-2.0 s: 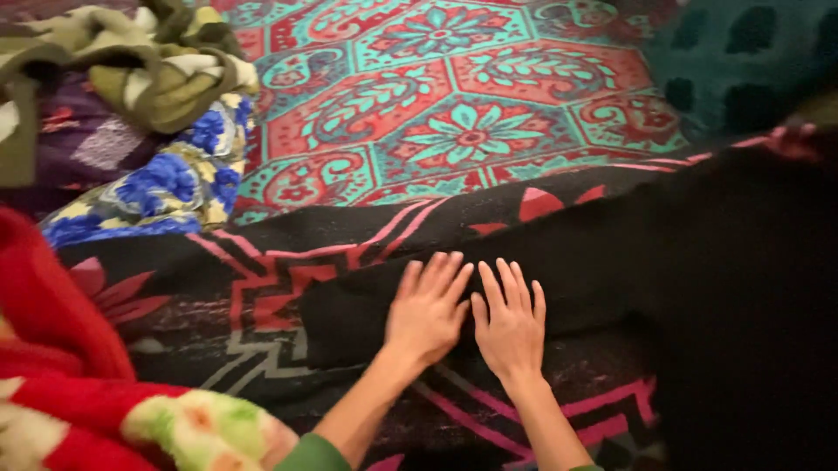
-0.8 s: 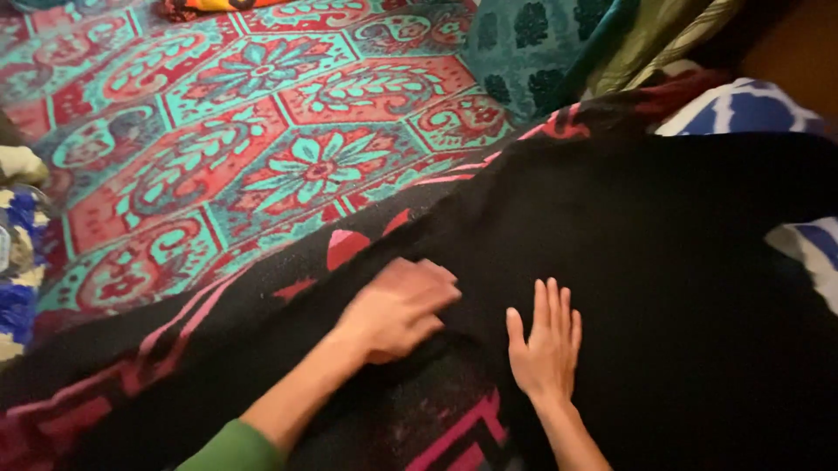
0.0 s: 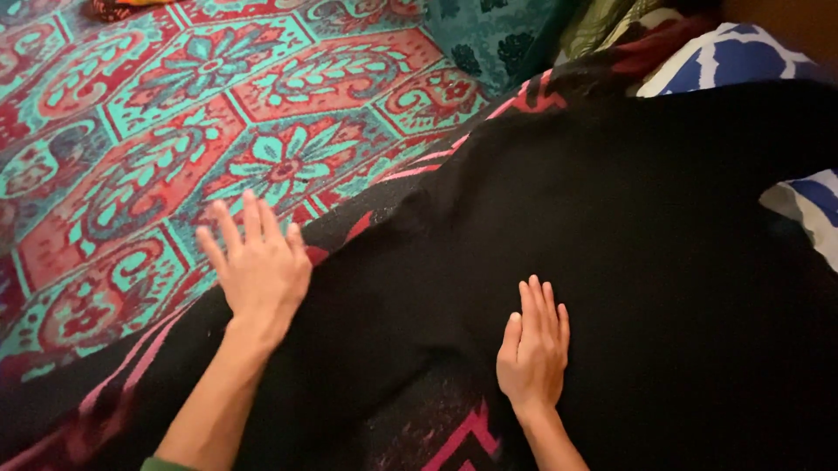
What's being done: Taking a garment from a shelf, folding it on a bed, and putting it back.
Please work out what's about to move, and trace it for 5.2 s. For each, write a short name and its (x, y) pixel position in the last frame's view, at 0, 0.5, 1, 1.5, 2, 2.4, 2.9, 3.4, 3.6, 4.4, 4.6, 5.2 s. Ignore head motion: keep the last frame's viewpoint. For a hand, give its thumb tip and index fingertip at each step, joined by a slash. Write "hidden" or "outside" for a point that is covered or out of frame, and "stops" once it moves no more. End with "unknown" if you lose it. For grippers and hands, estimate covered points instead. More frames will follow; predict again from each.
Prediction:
left hand: (312, 234)/(285, 212) (396, 252)/(402, 211) (466, 341)/(490, 306) (448, 314)/(450, 283) (257, 420)/(243, 381) outside/(181, 450) (474, 338)/(477, 301) (623, 225)/(621, 205) (653, 195)/(663, 168) (636, 194)/(651, 165) stops
right hand: (518, 317)/(524, 282) (509, 319)/(523, 282) (518, 322)/(528, 286) (521, 320)/(529, 288) (473, 346)/(477, 315) outside (552, 348)/(563, 312) (755, 402)/(810, 396) (744, 405)/(801, 391) outside (742, 240)/(757, 223) outside

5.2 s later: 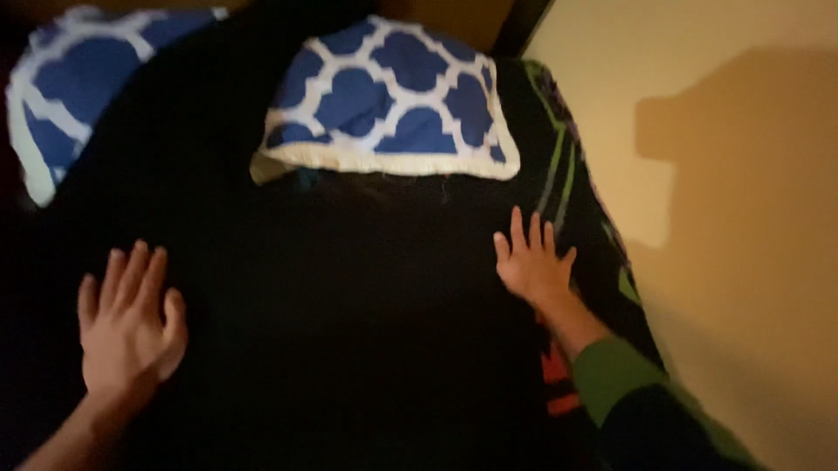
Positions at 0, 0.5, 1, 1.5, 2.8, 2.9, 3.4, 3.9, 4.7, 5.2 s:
left hand: (181, 298)/(167, 255) (179, 305)/(169, 263) (191, 337)/(169, 293) outside/(301, 458) (131, 451)/(123, 403) outside (35, 279)/(16, 245) (190, 249)/(155, 213) (166, 202)/(132, 161) (134, 194)/(74, 151)
right hand: (500, 239)/(519, 214) (397, 380)/(398, 325) (474, 360)/(489, 316) outside/(558, 441) (231, 401)/(227, 346) (247, 340)/(247, 296) (276, 270)/(278, 222) (280, 258)/(275, 220) (329, 216)/(330, 189) (208, 76)/(181, 42)

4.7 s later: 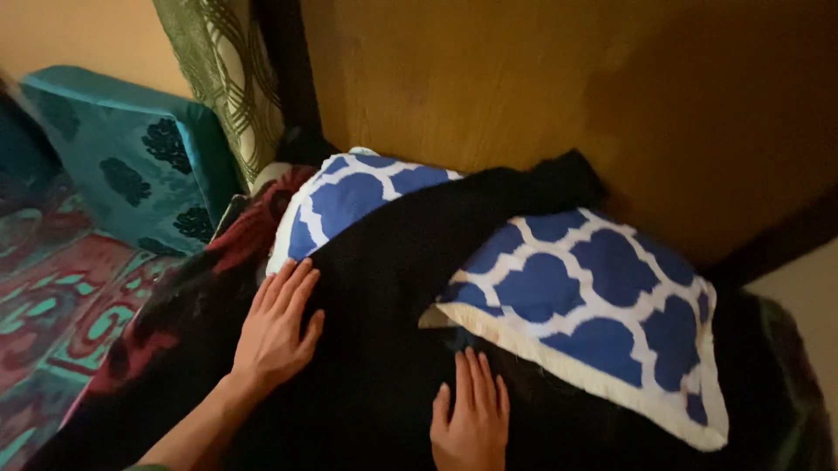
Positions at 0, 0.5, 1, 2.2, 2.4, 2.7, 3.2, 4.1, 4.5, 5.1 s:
black long-sleeved sweater: (373, 399) (373, 399) (380, 367) (385, 342) (397, 337) (371, 293) (394, 348) (362, 319) stops
left hand: (324, 317)/(318, 276) (306, 302)/(287, 259) (310, 304)/(280, 259) (359, 312)/(345, 262) (361, 313)/(348, 265) (359, 310)/(345, 263) (357, 309)/(346, 260) (354, 303)/(343, 255) (346, 302)/(339, 255) (348, 315)/(367, 288)
right hand: (448, 383)/(460, 354) (403, 221)/(396, 190) (454, 181)/(448, 164) (499, 215)/(533, 210) (538, 183)/(546, 195) (550, 125)/(563, 136) (564, 193)/(608, 201) (416, 247)/(409, 222) (497, 221)/(519, 210) outside/(597, 417)

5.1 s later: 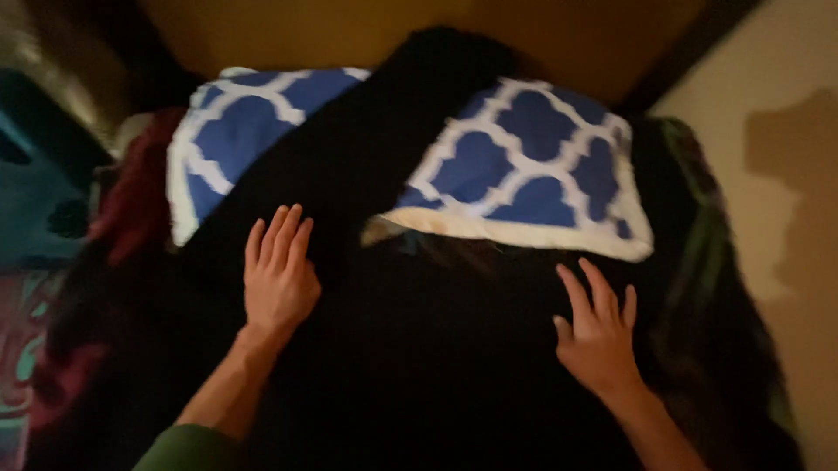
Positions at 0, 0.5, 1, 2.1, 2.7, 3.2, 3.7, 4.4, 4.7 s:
black long-sleeved sweater: (380, 353) (428, 431) outside outside outside outside outside outside outside
left hand: (302, 259)/(312, 226) (374, 281)/(379, 267) (316, 423)/(320, 410) outside (397, 424)/(399, 380) (351, 405)/(324, 394) (208, 384)/(219, 357) (184, 430)/(206, 355) (200, 391)/(174, 367)
right hand: (555, 327)/(556, 271) (639, 378)/(625, 359) outside outside outside/(565, 438) outside/(631, 451) (312, 347)/(329, 351) outside outside

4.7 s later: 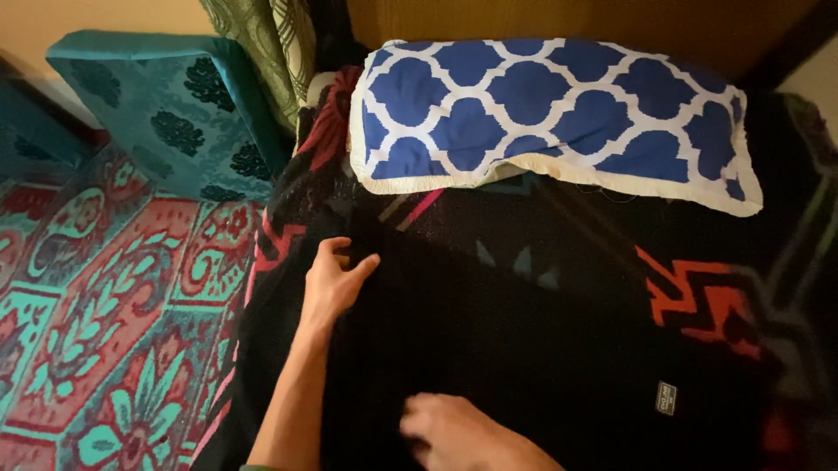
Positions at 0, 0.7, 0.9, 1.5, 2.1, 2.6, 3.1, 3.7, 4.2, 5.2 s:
black long-sleeved sweater: (478, 360) (457, 354) (457, 354) (462, 387) (456, 398) (481, 409) (487, 410) (504, 421) (476, 380) (483, 381)
left hand: (370, 255)/(346, 244) (303, 239)/(302, 255) (307, 234)/(307, 252) (302, 264)/(291, 268) (323, 250)/(345, 253) (328, 304)/(334, 294) (468, 346)/(436, 328) (440, 338)/(451, 311) (393, 299)/(382, 307) (323, 282)/(319, 284)
right hand: (409, 454)/(413, 445) (471, 317)/(485, 272) (470, 316)/(483, 272) (399, 369)/(404, 339) (492, 347)/(499, 302) (603, 378)/(638, 353) (648, 367)/(702, 350) (719, 413)/(766, 404) (446, 292)/(454, 265) (442, 404)/(486, 370)

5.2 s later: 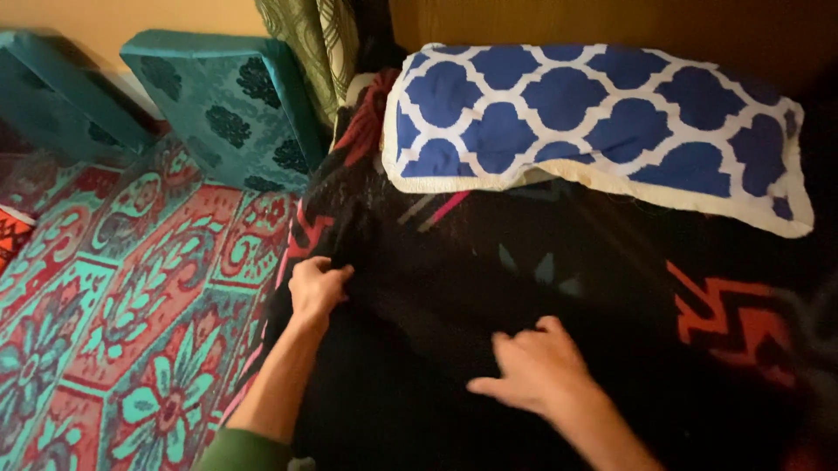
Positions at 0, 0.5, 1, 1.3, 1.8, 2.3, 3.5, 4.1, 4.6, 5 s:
black long-sleeved sweater: (498, 379) (496, 414) (500, 432) (505, 427) (470, 354) (456, 352) (403, 325) (394, 325) (389, 326) (389, 331)
left hand: (351, 270)/(348, 272) (368, 302)/(357, 306) (335, 302)/(338, 311) (329, 321)/(323, 320) (337, 216)/(338, 233) (335, 196)/(331, 221) (347, 204)/(342, 217) (340, 207)/(336, 220) (317, 200)/(337, 191) (317, 221)/(338, 206)
right hand: (455, 397)/(501, 368) (578, 432)/(593, 385) outside/(671, 449) outside/(656, 451) (492, 340)/(506, 296) (493, 341)/(504, 298) (408, 293)/(406, 257) stops

